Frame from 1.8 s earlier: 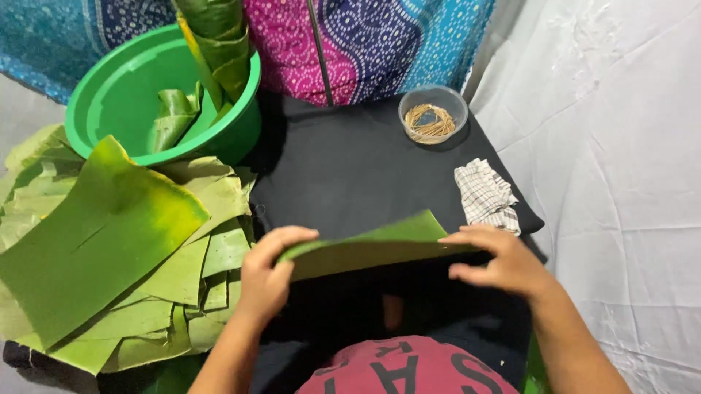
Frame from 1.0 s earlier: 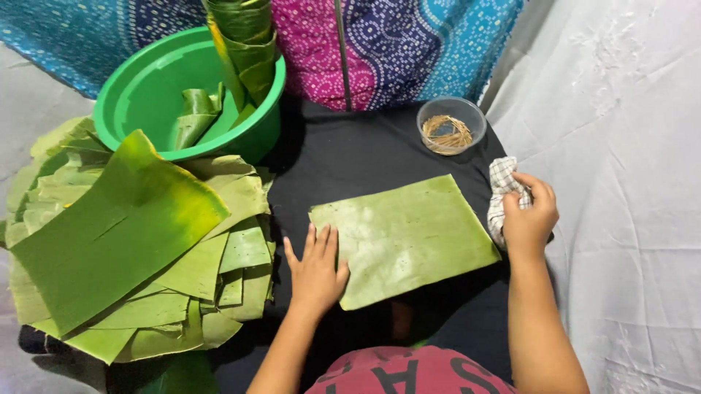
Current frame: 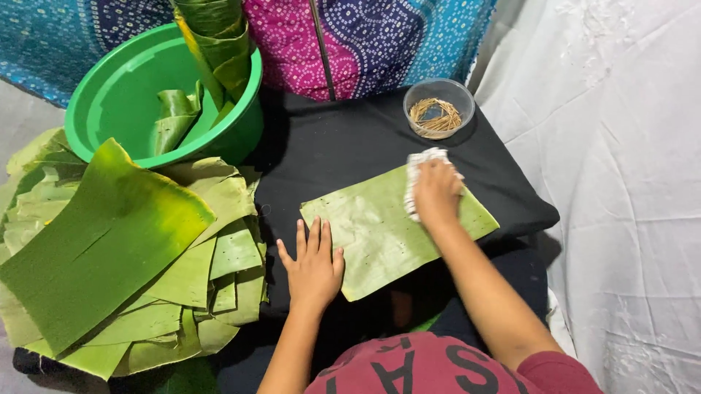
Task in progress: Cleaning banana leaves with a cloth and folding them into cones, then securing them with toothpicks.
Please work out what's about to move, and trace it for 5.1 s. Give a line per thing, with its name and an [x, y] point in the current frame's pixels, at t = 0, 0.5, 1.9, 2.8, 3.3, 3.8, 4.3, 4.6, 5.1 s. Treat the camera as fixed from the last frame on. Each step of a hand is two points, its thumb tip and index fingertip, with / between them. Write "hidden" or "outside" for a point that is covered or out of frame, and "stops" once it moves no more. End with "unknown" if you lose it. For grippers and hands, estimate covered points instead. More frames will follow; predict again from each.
banana leaf piece (cone wrapper): [396, 228] [396, 228] [384, 192] [398, 243] [401, 260] [392, 259] [386, 264] [386, 263] [387, 257]
white checkered cloth: [427, 181] [392, 216] [488, 168] stops
left hand: [339, 250]/[326, 224] [338, 250]/[329, 225] [408, 308]/[372, 259] [375, 266]/[391, 264] [351, 278]/[347, 238] [358, 275]/[347, 247] [335, 274]/[348, 246] [344, 291]/[337, 244] [323, 291]/[336, 251]
right hand: [423, 180]/[419, 169] [384, 228]/[378, 215] [441, 246]/[434, 246] [413, 291]/[403, 272] [380, 240]/[375, 234] [387, 239]/[385, 239] [385, 232]/[387, 244] [382, 262]/[376, 254] [411, 260]/[400, 251]

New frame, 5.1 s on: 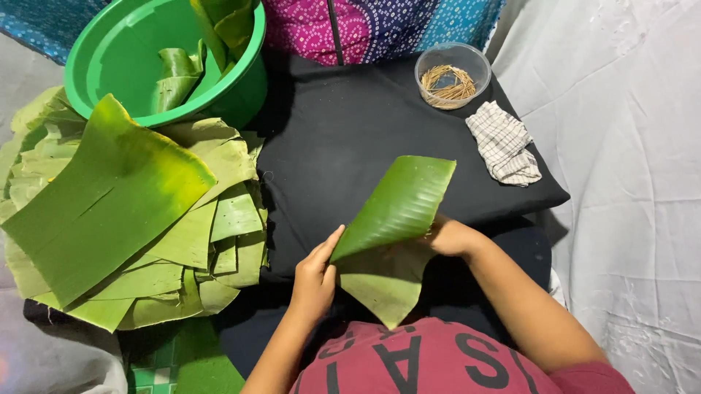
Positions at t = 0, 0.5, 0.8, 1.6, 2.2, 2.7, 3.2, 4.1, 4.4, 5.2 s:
banana leaf piece (cone wrapper): [394, 235] [409, 257] [388, 247] [400, 256] [388, 203] [397, 205] [402, 173] [366, 124] [364, 129] [348, 175]
left hand: [328, 265]/[343, 226] [348, 278]/[360, 245] [324, 247]/[337, 225] [365, 295]/[375, 242] [375, 268]/[361, 220] [406, 253]/[371, 192] [427, 217]/[431, 202] [379, 137]/[368, 120] [375, 143]/[371, 132] [372, 190]/[383, 176]
right hand: [418, 239]/[407, 230] [389, 295]/[390, 262] [423, 250]/[410, 243] [427, 264]/[402, 265] [403, 259]/[434, 181] [401, 245]/[425, 191] [415, 227]/[447, 141] [438, 106]/[436, 107] [433, 104]/[437, 105] [415, 174]/[420, 185]

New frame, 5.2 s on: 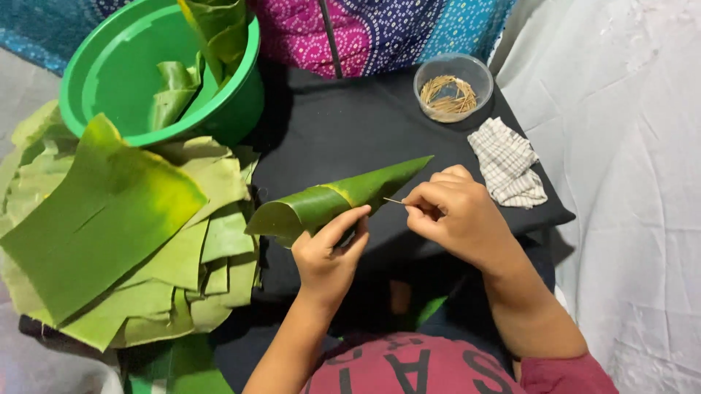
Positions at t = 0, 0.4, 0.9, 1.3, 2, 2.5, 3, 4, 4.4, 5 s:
banana leaf piece (cone wrapper): [334, 200] [319, 297] [322, 289] [326, 299] [336, 277] [317, 283] [313, 247] outside [192, 10] [199, 13]
wooden toothpick: [395, 201] [394, 240] [390, 251] [384, 253] [379, 251] hidden hidden hidden hidden hidden
left hand: [361, 216]/[371, 204] [352, 261]/[368, 260] [356, 267]/[363, 265] [356, 268]/[353, 243] [361, 271]/[355, 239] [348, 282]/[336, 245] [264, 290]/[242, 253] [197, 11]/outside [234, 73]/outside [214, 57]/outside
right hand: [408, 199]/[413, 212] [405, 242]/[400, 243] [401, 257]/[392, 258] [383, 261]/[380, 255] [377, 257]/[385, 245] [375, 262]/[399, 251] [366, 273]/[366, 234] outside [251, 45]/[252, 41] [250, 45]/[254, 34]

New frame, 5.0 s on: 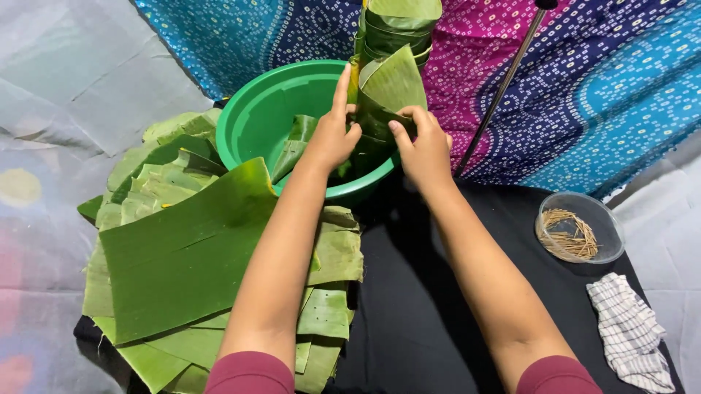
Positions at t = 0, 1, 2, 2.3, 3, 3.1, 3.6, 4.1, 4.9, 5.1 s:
split dark green banana leaf: hidden hidden hidden hidden hidden [242, 272] [285, 274] [281, 239] [253, 230] [258, 218]
left hand: [356, 126]/[348, 67] [342, 120]/[343, 80] [262, 294]/[263, 274] [228, 282]/[237, 261] [214, 319]/[190, 280] [210, 306]/[187, 274] [215, 301]/[191, 261] [198, 266]/[181, 257] [142, 259]/[133, 243] [103, 288]/[82, 267]
right hand: [391, 126]/[396, 118] [374, 152]/[373, 115] [290, 307]/[279, 284] [283, 319]/[266, 293] [265, 277]/[283, 263] [264, 262]/[284, 253] [326, 166]/[330, 174] [371, 194]/[371, 142] [203, 322]/[208, 323] [183, 262]/[181, 264]

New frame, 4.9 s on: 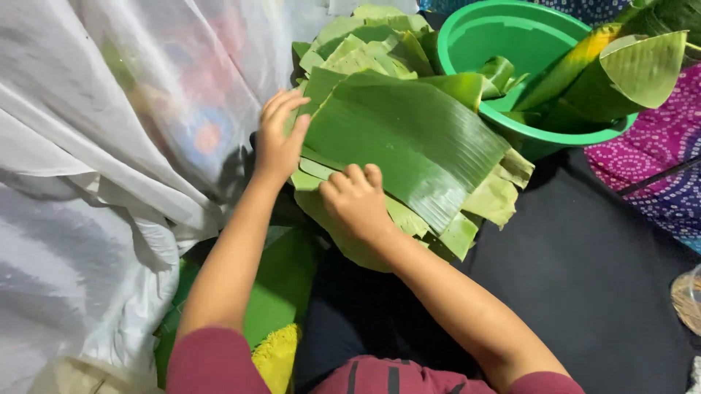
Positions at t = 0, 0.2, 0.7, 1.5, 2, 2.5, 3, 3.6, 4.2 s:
white checkered cloth: outside outside outside outside [668, 353] [599, 313] [523, 272] [639, 330] [565, 311]
split dark green banana leaf: [400, 142] [411, 134] [385, 167] stops
glossy rectangular banana leaf: hidden [316, 123] [420, 86] [560, 326] [554, 335] stops
left hand: [307, 117]/[308, 101] [274, 123]/[265, 100] [334, 137]/[329, 111] [523, 273]/[547, 251] [502, 322]/[517, 298] [485, 311]/[498, 287] [479, 314]/[485, 275] [484, 318]/[491, 277] [482, 320]/[488, 274]
right hand: [325, 188]/[328, 192] [342, 134]/[343, 134] [518, 15]/[517, 7] outside [621, 366]/[655, 366] [569, 321]/[575, 303] [491, 279]/[498, 261] [606, 325]/[616, 316] [529, 312]/[532, 298]

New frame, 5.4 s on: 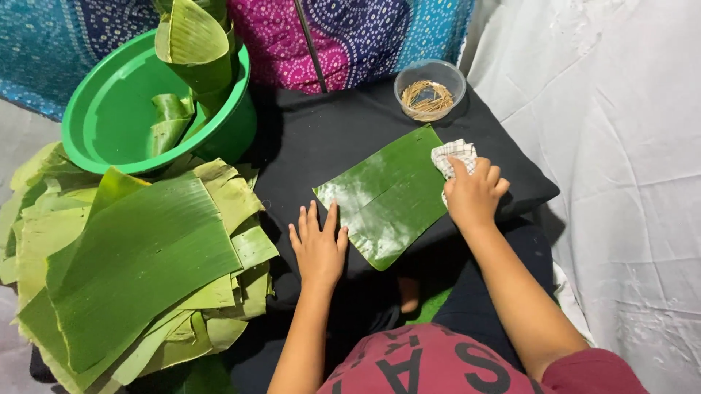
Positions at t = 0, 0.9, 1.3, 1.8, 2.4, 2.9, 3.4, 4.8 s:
white checkered cloth: [453, 161] [480, 162] [503, 179] [503, 179] [503, 179] [505, 135] [318, 192] [396, 144]
glossy rectangular banana leaf: [389, 197] [389, 197] [389, 197] [391, 204] [367, 189] [368, 181] stops
left hand: [344, 230]/[334, 203] [370, 250]/[372, 222] [372, 275]/[375, 223] [354, 245]/[367, 228] [311, 186]/[274, 146] [343, 201]/[335, 183] [328, 202]/[318, 182] [318, 198]/[311, 180]
right hand: [454, 180]/[451, 161] [473, 187]/[477, 164] [445, 231]/[444, 196] [451, 233]/[459, 199] [410, 151]/[425, 109] [510, 138]/[492, 115] [311, 190]/[303, 182] [375, 146]/[378, 136]

